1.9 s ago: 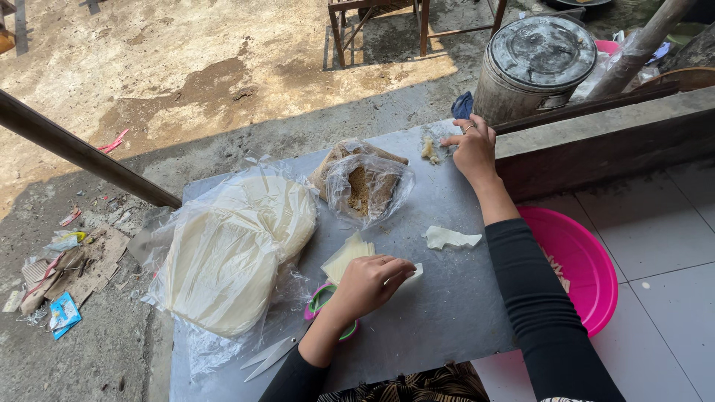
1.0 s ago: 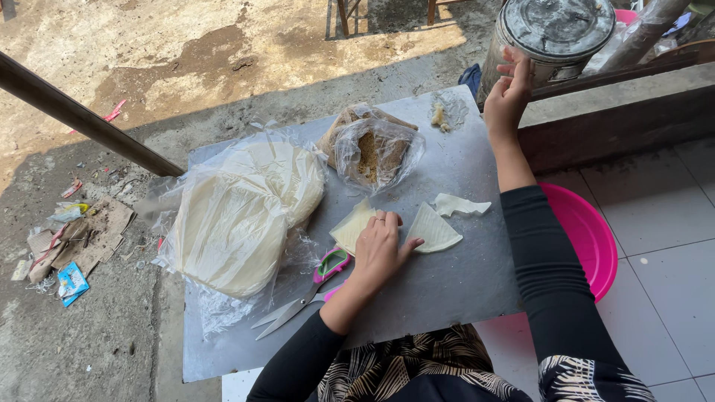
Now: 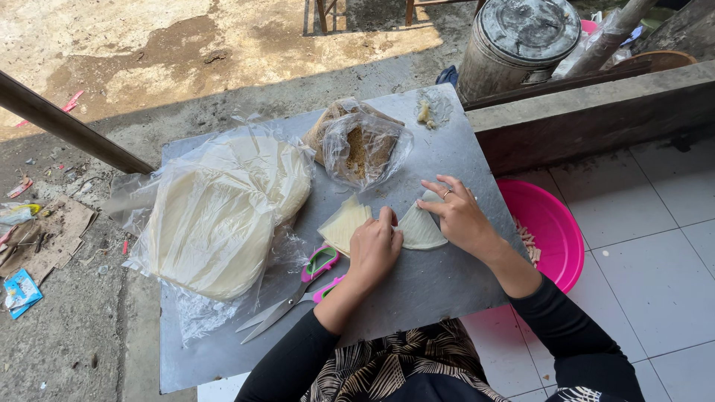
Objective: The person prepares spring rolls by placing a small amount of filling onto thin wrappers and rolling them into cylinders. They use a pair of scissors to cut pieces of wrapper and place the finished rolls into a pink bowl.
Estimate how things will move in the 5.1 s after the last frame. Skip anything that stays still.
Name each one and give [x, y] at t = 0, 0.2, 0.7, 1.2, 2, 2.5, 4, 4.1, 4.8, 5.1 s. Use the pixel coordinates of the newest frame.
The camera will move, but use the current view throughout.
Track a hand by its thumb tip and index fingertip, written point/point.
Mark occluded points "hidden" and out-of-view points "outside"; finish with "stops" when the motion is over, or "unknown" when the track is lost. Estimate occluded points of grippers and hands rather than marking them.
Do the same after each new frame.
torn wrapper scrap: [430, 198] [430, 198] [430, 198] [430, 198] [430, 198] [437, 214] [378, 152] [375, 151] [362, 167] [370, 167]
right hand: [439, 207]/[418, 204] [427, 213]/[423, 203] [450, 202]/[430, 196] [444, 219]/[418, 205] [467, 205]/[439, 194] [443, 248]/[429, 229] [396, 152]/[404, 140] [389, 152]/[396, 135] [384, 164]/[385, 155] [392, 165]/[393, 155]

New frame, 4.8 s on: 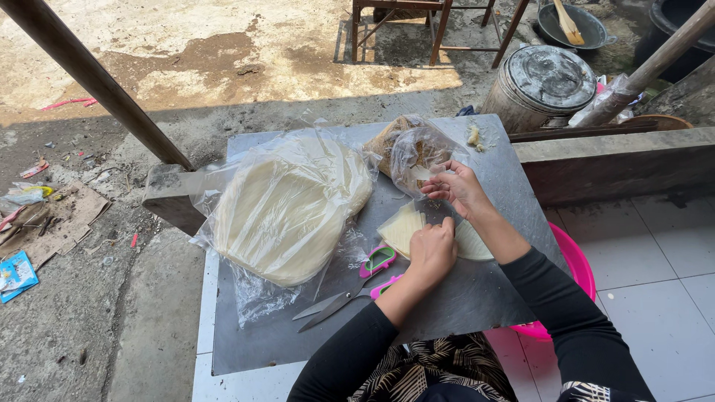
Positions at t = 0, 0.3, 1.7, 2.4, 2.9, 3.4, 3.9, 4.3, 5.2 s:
torn wrapper scrap: [425, 173] [433, 173] [439, 178] [448, 181] [471, 213] [497, 246] [489, 245] [480, 234] [505, 237]
left hand: [449, 240]/[446, 233] [449, 240]/[447, 234] [451, 241]/[447, 235] [451, 241]/[449, 235] [449, 241]/[443, 226] [447, 239]/[443, 221] [446, 239]/[445, 219] [473, 237]/[465, 212] [475, 224]/[465, 205]
right hand: [435, 176]/[436, 169] [443, 178]/[444, 169] [445, 176]/[442, 172] [453, 179]/[449, 175] [489, 219]/[483, 212] [489, 246]/[484, 237] [492, 249]/[492, 236] [490, 245]/[498, 223] [513, 236]/[511, 226]

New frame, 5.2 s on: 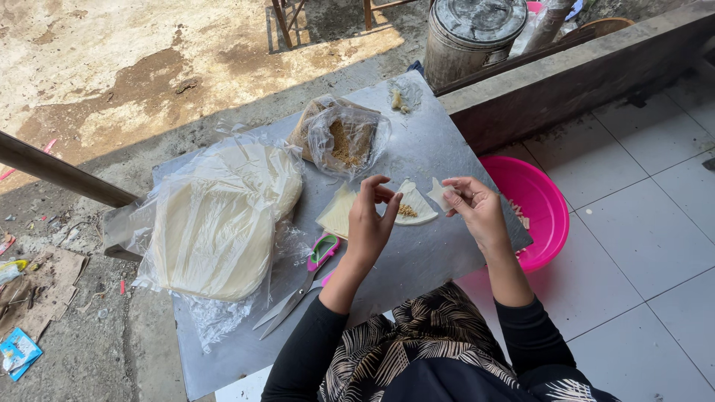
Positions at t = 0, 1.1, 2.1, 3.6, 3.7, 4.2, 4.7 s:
torn wrapper scrap: [440, 195] [462, 203] stops
left hand: [401, 194]/[385, 178] [390, 220]/[374, 212] [393, 217]/[396, 213] [395, 208]/[393, 207] [398, 209]/[393, 209] [395, 199]/[382, 185] [367, 245]/[356, 220]
right hand: [447, 191]/[445, 182] [417, 220]/[427, 209] [405, 225]/[404, 200] [406, 210]/[407, 206] [405, 212]/[408, 207] [424, 228]/[412, 206] [409, 202]/[406, 174]

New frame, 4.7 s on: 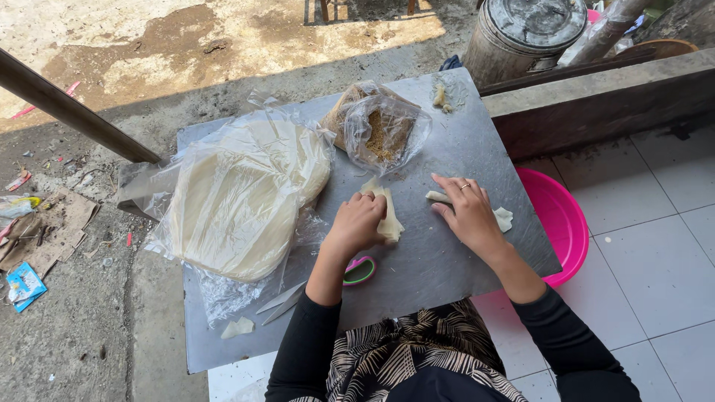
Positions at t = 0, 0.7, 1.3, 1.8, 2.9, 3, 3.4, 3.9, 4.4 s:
triangular spring roll wrapper: [438, 197] [594, 228] hidden hidden hidden hidden hidden hidden hidden
triangular spring roll wrapper: [387, 218] [383, 201] [465, 205] [468, 183] [477, 178] [477, 177] stops
left hand: [387, 243]/[379, 216] [372, 173]/[369, 170] [442, 211]/[436, 202] [430, 207]/[427, 201] [457, 219]/[453, 209] [457, 220]/[454, 210] [454, 227]/[455, 207] stops
right hand: [438, 206]/[439, 177] [595, 225]/[592, 216] [479, 90]/[474, 88] [463, 91]/[460, 90] stops

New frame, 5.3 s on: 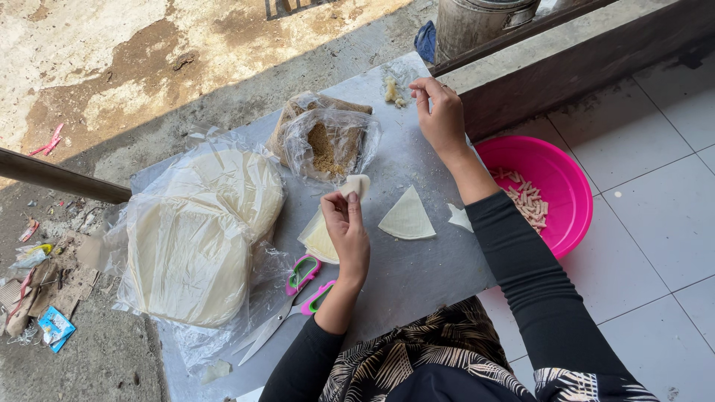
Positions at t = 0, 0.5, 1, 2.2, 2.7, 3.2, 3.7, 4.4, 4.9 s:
triangular spring roll wrapper: [408, 217] [408, 217] [408, 217] hidden hidden hidden [407, 255] [411, 251] [414, 249]
triangular spring roll wrapper: [354, 188] [412, 219] [412, 220] [407, 226] [409, 227] [406, 230] [407, 225] [406, 230] [411, 223]
left hand: [355, 194]/[355, 196] [412, 225]/[397, 207] [397, 219]/[382, 202] [396, 220]/[385, 207] [401, 225]/[383, 207] [400, 227]/[385, 209] stops
right hand: [418, 87]/[413, 85] [423, 110]/[401, 100] [423, 110]/[403, 107] [440, 192]/[418, 194] [427, 205]/[405, 202] [427, 216]/[418, 208] [443, 196]/[422, 191] [435, 218]/[399, 200] [438, 199]/[408, 192]

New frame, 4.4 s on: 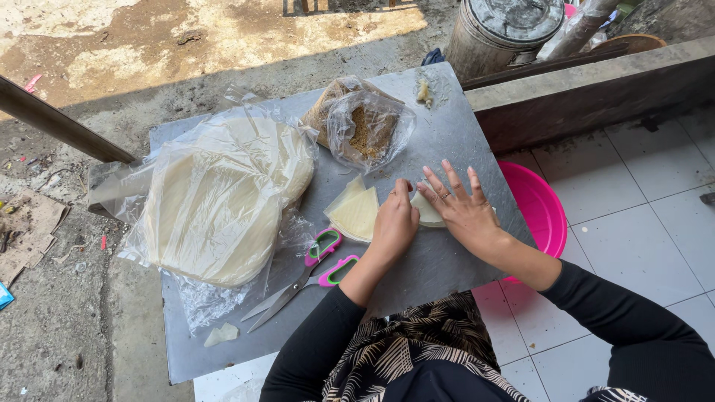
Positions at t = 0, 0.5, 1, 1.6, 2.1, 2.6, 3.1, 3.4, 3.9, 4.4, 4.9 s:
torn wrapper scrap: hidden hidden hidden hidden [481, 212] [401, 141] [421, 126] [414, 122] [420, 97] [423, 97] [436, 84]
triangular spring roll wrapper: [440, 222] [439, 222] [443, 221] [441, 223] [440, 220] [446, 214] [445, 200] stops
left hand: [412, 207]/[407, 187] [413, 207]/[408, 188] [415, 207]/[410, 188] [415, 206]/[410, 189] [417, 204]/[411, 186] [419, 202]/[417, 186] [423, 191]/[407, 172] [415, 183]/[395, 158] [414, 186]/[390, 162] [405, 174]/[397, 166] [413, 185]/[398, 162]
right hand: [451, 205]/[421, 184] [456, 188]/[429, 178] [461, 201]/[428, 192] [469, 202]/[451, 187] [487, 216]/[495, 207] [402, 137]/[399, 139] [420, 119]/[421, 122] [413, 115]/[410, 117] [423, 93]/[420, 93] [421, 94]/[415, 96] [440, 85]/[435, 86]

